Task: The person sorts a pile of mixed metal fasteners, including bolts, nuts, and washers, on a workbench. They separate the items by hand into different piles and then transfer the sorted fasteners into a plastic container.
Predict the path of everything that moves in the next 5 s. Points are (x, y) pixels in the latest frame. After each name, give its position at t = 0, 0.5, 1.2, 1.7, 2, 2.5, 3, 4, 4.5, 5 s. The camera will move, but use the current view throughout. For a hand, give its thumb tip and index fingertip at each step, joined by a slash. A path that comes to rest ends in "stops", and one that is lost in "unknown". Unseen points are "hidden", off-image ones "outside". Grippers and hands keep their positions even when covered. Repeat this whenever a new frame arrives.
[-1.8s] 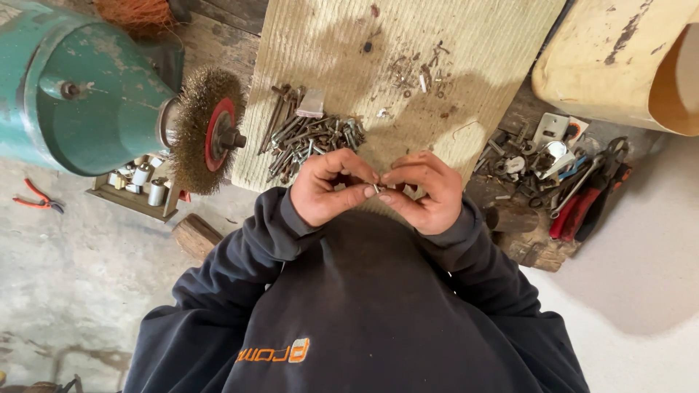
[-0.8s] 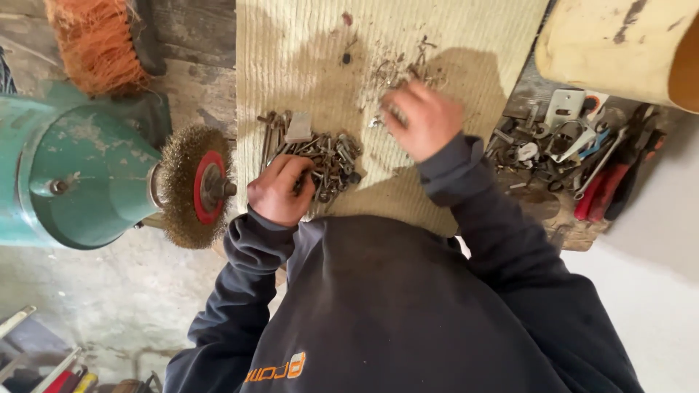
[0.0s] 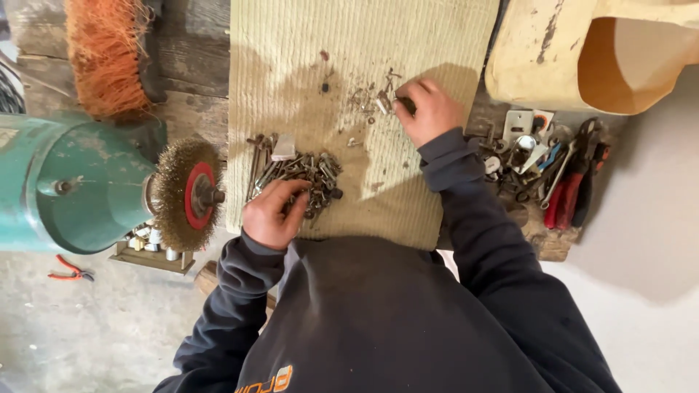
small black nut: (324, 87) (324, 87) (324, 87) (324, 87) (329, 90) (358, 93) (384, 95) hidden hidden hidden
left hand: (304, 194)/(305, 183) (329, 194)/(331, 183) (331, 189)/(335, 177) (319, 191)/(323, 181) (328, 187)/(330, 177) (328, 190)/(330, 180) (329, 193)/(332, 181) (332, 195)/(335, 183) (276, 327)/(286, 311) unknown
right hand: (396, 103)/(402, 96) (410, 144)/(415, 139) (399, 105)/(406, 104) (390, 121)/(391, 113) (344, 119)/(341, 95) (373, 116)/(377, 105) (401, 105)/(399, 93) (366, 150)/(356, 135) (418, 105)/(417, 93) (387, 97)/(389, 84)

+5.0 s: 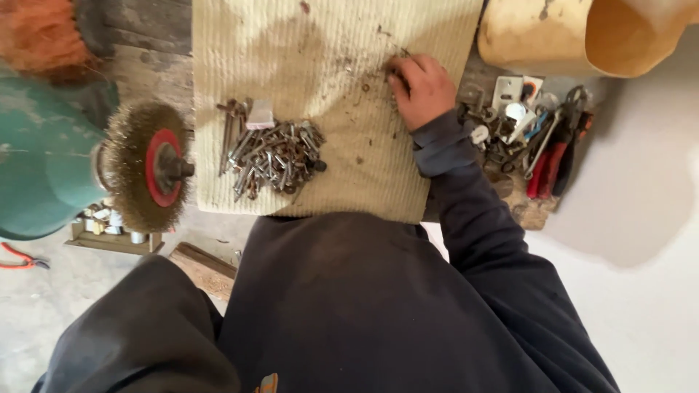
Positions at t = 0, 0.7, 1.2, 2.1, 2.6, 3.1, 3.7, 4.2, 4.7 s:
cut-open cream plastic jug: (579, 35) (579, 35) (579, 35) (579, 35) (597, 44) (478, 49) (324, 113) stops
large bunch of metal bolts and screws: (275, 155) (275, 155) (275, 155) (317, 176) (324, 174) (324, 174) (324, 174) (299, 181) (318, 183)
right hand: (390, 81)/(393, 67) (436, 193)/(441, 187) (458, 216)/(463, 210) (352, 199)/(346, 161) outside (566, 43)/outside (440, 222)/(458, 196) (313, 223)/(285, 182) (327, 182)/(327, 163)

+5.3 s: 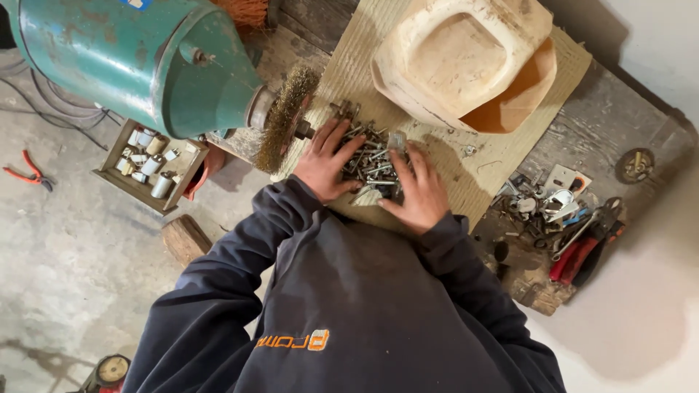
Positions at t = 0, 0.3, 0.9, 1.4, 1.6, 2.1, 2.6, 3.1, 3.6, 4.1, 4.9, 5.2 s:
large bunch of metal bolts and screws: (369, 162) (364, 161) (355, 158) (372, 163) (372, 163) (372, 163) (372, 163) (370, 173) (363, 165) (365, 165) (346, 135) (349, 138)
handful of bolts with a black knob: (387, 179) (384, 175) (378, 167) (458, 187) (534, 182) (524, 92) (522, 187) hidden hidden hidden hidden hidden
left hand: (356, 185)/(359, 133) (353, 190)/(367, 137) (353, 175)/(359, 144) (355, 174)/(358, 138) (356, 173)/(357, 135) (355, 168)/(355, 133) (364, 179)/(349, 123) (365, 194)/(361, 139) (358, 200)/(352, 137) (362, 191)/(345, 127) (329, 147)/(318, 103) (333, 145)/(332, 110)
right hand: (380, 202)/(395, 150) (367, 196)/(376, 142) (373, 182)/(381, 150) (431, 192)/(441, 184) (491, 186)/(504, 176) (487, 82)/(533, 50) (499, 161)/(507, 163) (368, 211)/(392, 159) (373, 193)/(379, 159) (383, 186)/(393, 163) (415, 214)/(415, 197) (411, 217)/(410, 201)

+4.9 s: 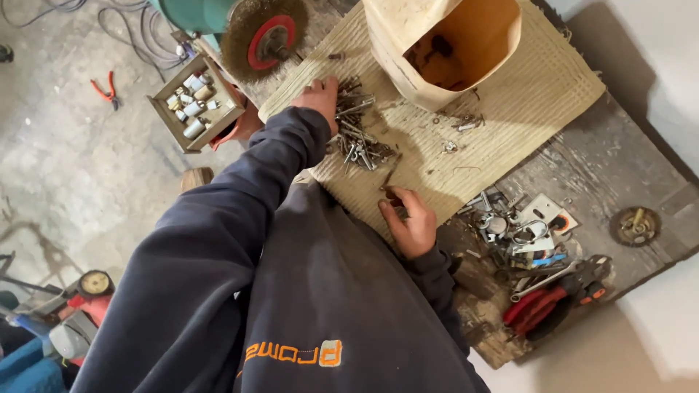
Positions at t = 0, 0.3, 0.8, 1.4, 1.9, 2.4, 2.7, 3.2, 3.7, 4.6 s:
large bunch of metal bolts and screws: (349, 118) (348, 118) (342, 123) (407, 143) outside outside outside hidden hidden hidden
small bunch of screws and washers: (364, 153) (364, 153) (364, 153) (364, 153) (364, 153) (364, 153) (364, 153) (364, 153) (364, 153) (366, 134)
left hand: (329, 123)/(330, 79) (330, 120)/(338, 86) (323, 136)/(340, 101) (390, 178)/(415, 126) (541, 26)/outside (533, 2)/outside (498, 7)/outside (492, 26)/outside (312, 137)/(323, 111) (340, 150)/(356, 102)
right hand: (381, 202)/(388, 187) (378, 206)/(384, 191) (395, 197)/(402, 186) (383, 161)/(433, 108) outside outside (520, 1)/outside outside (376, 157)/(390, 136) (369, 143)/(378, 118)

